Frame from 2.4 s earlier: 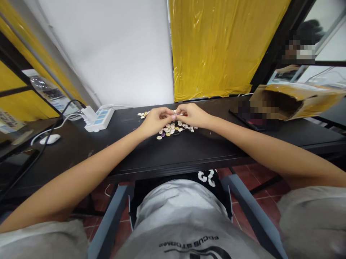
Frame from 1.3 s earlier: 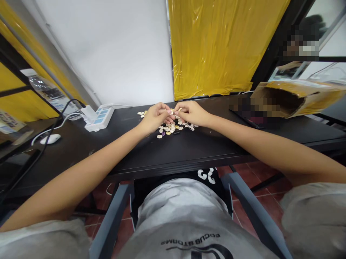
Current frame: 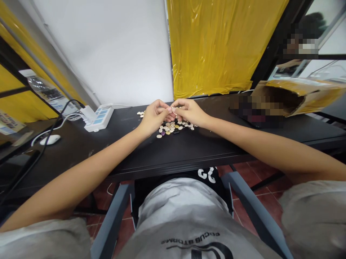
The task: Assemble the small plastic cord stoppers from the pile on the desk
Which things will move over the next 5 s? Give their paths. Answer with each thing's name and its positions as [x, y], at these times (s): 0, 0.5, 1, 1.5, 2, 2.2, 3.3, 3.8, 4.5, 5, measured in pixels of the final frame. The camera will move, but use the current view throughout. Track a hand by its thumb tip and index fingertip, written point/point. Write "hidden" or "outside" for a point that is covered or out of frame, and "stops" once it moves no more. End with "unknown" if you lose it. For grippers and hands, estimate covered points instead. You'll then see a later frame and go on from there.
thin white stick: [177, 108] [189, 112] [185, 111] [182, 111] [182, 113] [181, 113] [180, 112] [179, 110] stops
left hand: [172, 109]/[168, 110] [169, 123]/[169, 125] [167, 120]/[174, 119] [168, 119]/[174, 120] [170, 119]/[174, 119] [170, 119]/[173, 120] [168, 121]/[169, 123] [173, 116]/[172, 115] [175, 115]/[176, 112] [174, 114]/[172, 112]
right hand: [169, 109]/[172, 111] [187, 119]/[187, 122] [182, 115]/[180, 115] [179, 115]/[177, 116] [178, 116]/[177, 117] [178, 117]/[177, 119] [178, 115]/[177, 116] [177, 114]/[177, 118] [177, 113]/[177, 115] [179, 114]/[174, 116]

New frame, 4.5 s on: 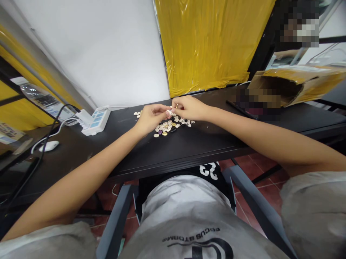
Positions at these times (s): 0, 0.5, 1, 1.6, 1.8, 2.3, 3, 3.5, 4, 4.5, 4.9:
left hand: [171, 113]/[172, 110] [170, 112]/[168, 110] [169, 109]/[166, 107] [170, 111]/[168, 110] [173, 114]/[169, 113] [171, 107]/[166, 106] [174, 117]/[174, 115] [174, 116]/[172, 114] [168, 107]/[166, 105] [174, 113]/[170, 111] [171, 109]/[167, 107]
right hand: [173, 111]/[174, 113] [176, 111]/[171, 114] [173, 110]/[170, 112] [175, 110]/[171, 112] [175, 113]/[173, 113] [166, 108]/[170, 110] [176, 116]/[177, 118] [170, 118]/[173, 118] [167, 111]/[169, 109] [176, 114]/[172, 111] [173, 112]/[169, 108]

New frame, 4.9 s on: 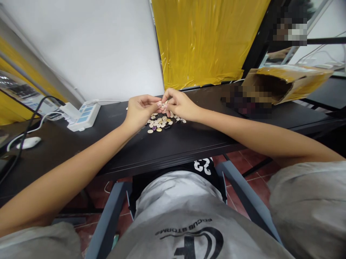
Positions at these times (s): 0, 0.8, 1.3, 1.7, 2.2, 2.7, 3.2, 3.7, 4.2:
thin white stick: [167, 102] hidden hidden [168, 96] [167, 95] [180, 108] [175, 100] [174, 106] [168, 102]
left hand: [165, 104]/[162, 102] [161, 101]/[159, 100] [163, 103]/[160, 101] [165, 103]/[162, 101] [164, 105]/[161, 103] [164, 119]/[166, 118] [158, 112]/[163, 111] [154, 114]/[162, 114] [158, 109]/[162, 107]
right hand: [167, 108]/[163, 103] [161, 103]/[162, 100] [160, 98]/[164, 102] [164, 99]/[170, 103] [165, 98]/[169, 105] [179, 119]/[187, 116] [173, 106]/[176, 108] [174, 111]/[172, 113] [166, 105]/[168, 107]

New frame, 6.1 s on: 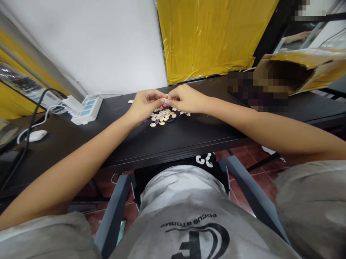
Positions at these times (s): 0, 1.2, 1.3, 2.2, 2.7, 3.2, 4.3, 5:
small whitish plastic disc: [166, 101] [165, 101] [165, 102] [162, 94] [161, 92] [163, 95] [166, 99] [167, 98]
left hand: [169, 102]/[168, 100] [165, 100]/[165, 100] [166, 100]/[166, 101] [168, 84]/[159, 97] [164, 95]/[161, 90] [164, 96]/[163, 93] [171, 97]/[166, 98] [170, 96]/[166, 96]
right hand: [167, 102]/[173, 108] [169, 103]/[173, 108] [169, 104]/[173, 109] [159, 95]/[167, 96] [160, 94]/[167, 94] [167, 96]/[169, 96] [167, 102]/[169, 101] [163, 100]/[168, 94]

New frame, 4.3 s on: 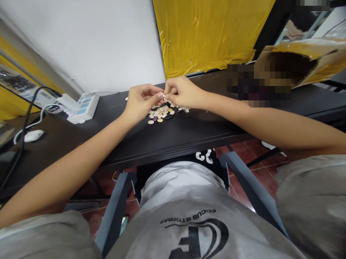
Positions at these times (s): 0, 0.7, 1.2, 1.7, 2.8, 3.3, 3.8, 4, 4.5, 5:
thin white stick: [167, 95] [168, 91] hidden hidden hidden [182, 92] [180, 93] stops
reddish-brown plastic disc: hidden hidden hidden hidden hidden hidden hidden hidden [161, 98] [168, 110]
left hand: [168, 93]/[163, 94] [167, 92]/[163, 92] [166, 90]/[164, 89] [160, 93]/[159, 90] [150, 104]/[156, 101] [153, 104]/[155, 103] [152, 101]/[157, 98] [156, 98]/[158, 95] [162, 99]/[162, 101] [171, 110]/[170, 109]
right hand: [164, 98]/[167, 97] [161, 96]/[166, 90] [156, 90]/[166, 90] [165, 90]/[167, 89] [180, 101]/[185, 103] [178, 102]/[183, 104] [178, 101]/[182, 103] stops

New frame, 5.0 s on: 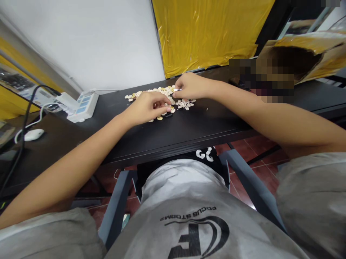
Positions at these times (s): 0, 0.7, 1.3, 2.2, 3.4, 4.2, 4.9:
left hand: [170, 108]/[170, 107] [152, 103]/[159, 101] [154, 101]/[158, 101] [152, 105]/[156, 105] [153, 104]/[156, 103] [159, 95]/[162, 92] [169, 95]/[163, 92]
right hand: [176, 97]/[181, 99] [176, 99]/[181, 102] [176, 100]/[181, 102] [176, 100]/[181, 103] [176, 100]/[181, 103] [170, 93]/[170, 99] [163, 95]/[168, 98]

